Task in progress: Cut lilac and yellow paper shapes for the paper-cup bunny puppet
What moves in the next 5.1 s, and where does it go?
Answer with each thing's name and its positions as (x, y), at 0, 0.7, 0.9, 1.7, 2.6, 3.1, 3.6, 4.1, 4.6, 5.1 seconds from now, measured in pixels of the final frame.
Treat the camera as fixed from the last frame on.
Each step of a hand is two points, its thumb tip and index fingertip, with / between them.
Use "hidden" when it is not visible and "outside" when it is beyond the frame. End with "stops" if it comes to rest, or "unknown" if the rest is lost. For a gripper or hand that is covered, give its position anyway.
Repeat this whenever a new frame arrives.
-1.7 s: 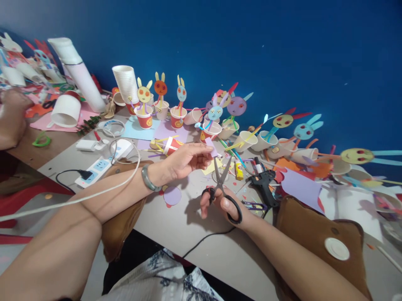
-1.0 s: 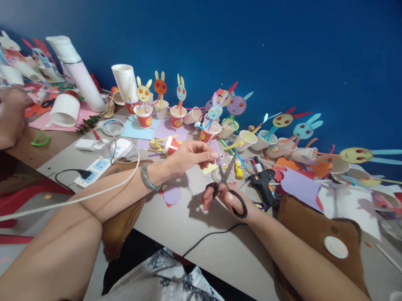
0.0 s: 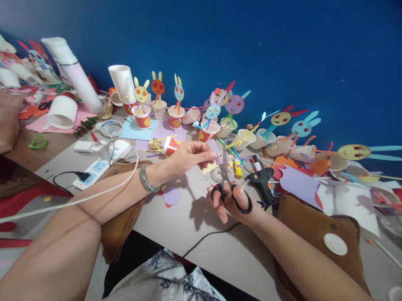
black-handled scissors: (225, 177) (224, 178) (225, 179) (225, 181) (226, 184) (227, 185) (258, 175) (244, 175) (240, 175) (241, 173)
small lilac paper piece: (214, 150) (214, 152) (215, 154) (218, 158) (219, 162) (221, 165) (221, 166) (221, 169) (216, 173) (217, 169)
left hand: (224, 153)/(209, 160) (225, 157)/(210, 162) (226, 161)/(210, 164) (226, 163)/(210, 167) (228, 169)/(212, 171) (228, 170)/(212, 172) (228, 172)/(213, 173) (230, 179)/(213, 178) (221, 163)/(214, 166) (223, 174)/(212, 176)
right hand: (238, 186)/(214, 206) (237, 191)/(211, 208) (238, 192)/(211, 208) (238, 192)/(215, 214) (235, 190)/(219, 215) (237, 188)/(220, 215) (240, 179)/(226, 189) (219, 179)/(221, 187) stops

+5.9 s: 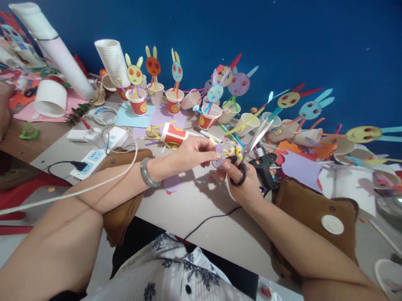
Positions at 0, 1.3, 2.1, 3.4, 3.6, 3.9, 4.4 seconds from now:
black-handled scissors: hidden (260, 154) (240, 160) (239, 161) (236, 161) (222, 166) (219, 167)
small lilac paper piece: (219, 154) (224, 161) (218, 158) (222, 155) (222, 153) (219, 151) (220, 149)
left hand: (223, 154)/(210, 161) (219, 163)/(215, 166) (220, 153)/(215, 158) (224, 156)/(219, 159) (224, 153)/(218, 157) (222, 148)/(216, 152) (219, 147)/(216, 151)

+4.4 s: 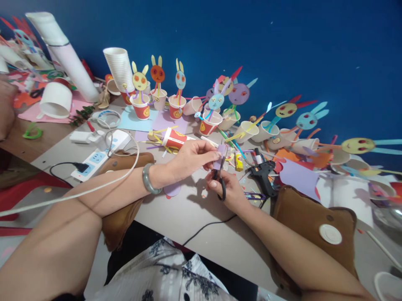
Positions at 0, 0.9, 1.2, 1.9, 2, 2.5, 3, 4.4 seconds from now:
right hand: (207, 181)/(207, 182) (209, 179)/(209, 188) (211, 180)/(210, 191) (211, 179)/(211, 190) (211, 179)/(211, 190) (211, 179)/(212, 189) (211, 179)/(213, 188) (211, 177)/(218, 187)

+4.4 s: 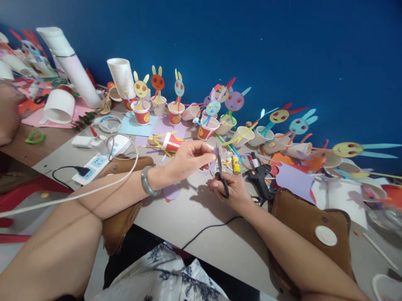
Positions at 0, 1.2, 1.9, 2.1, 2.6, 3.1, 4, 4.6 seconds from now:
black-handled scissors: (220, 173) (255, 176) (253, 184) (253, 187) (232, 170) (232, 170) (233, 167) (218, 175)
small lilac paper piece: (215, 159) (214, 204) (212, 207) (210, 208) (214, 179) (214, 178) (220, 163) (219, 160)
left hand: (215, 156)/(209, 159) (224, 206)/(215, 204) (224, 211)/(211, 206) (223, 210)/(212, 205) (219, 181)/(211, 182) (212, 179)/(212, 181) (220, 166)/(215, 167) (219, 159)/(214, 160)
right hand: (209, 180)/(216, 190) (226, 199)/(217, 192) unknown

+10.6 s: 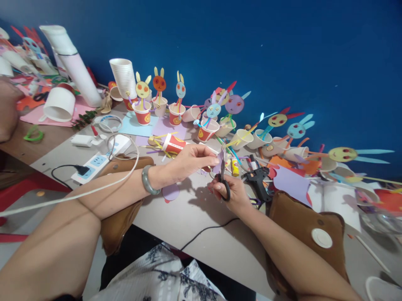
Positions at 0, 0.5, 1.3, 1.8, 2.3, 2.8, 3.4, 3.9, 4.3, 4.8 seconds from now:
black-handled scissors: (222, 175) (222, 175) (222, 172) (224, 170) (238, 166) (239, 169) (240, 169) (235, 169) (240, 170) (242, 168)
left hand: (220, 161)/(213, 162) (220, 160)/(213, 163) (215, 160)/(209, 162) (212, 160)/(208, 162) (220, 164)/(215, 166) (220, 166)/(215, 168) (218, 175)/(229, 174) (223, 177)/(224, 172) (220, 167)/(217, 169) (217, 171)/(213, 173)
right hand: (213, 183)/(215, 191) (214, 183)/(215, 190) (215, 183)/(218, 191) (214, 179)/(220, 190) (221, 172)/(214, 173) (215, 174)/(216, 179) (219, 175)/(217, 188) (222, 178)/(226, 194) (223, 174)/(219, 184) (216, 174)/(216, 180)

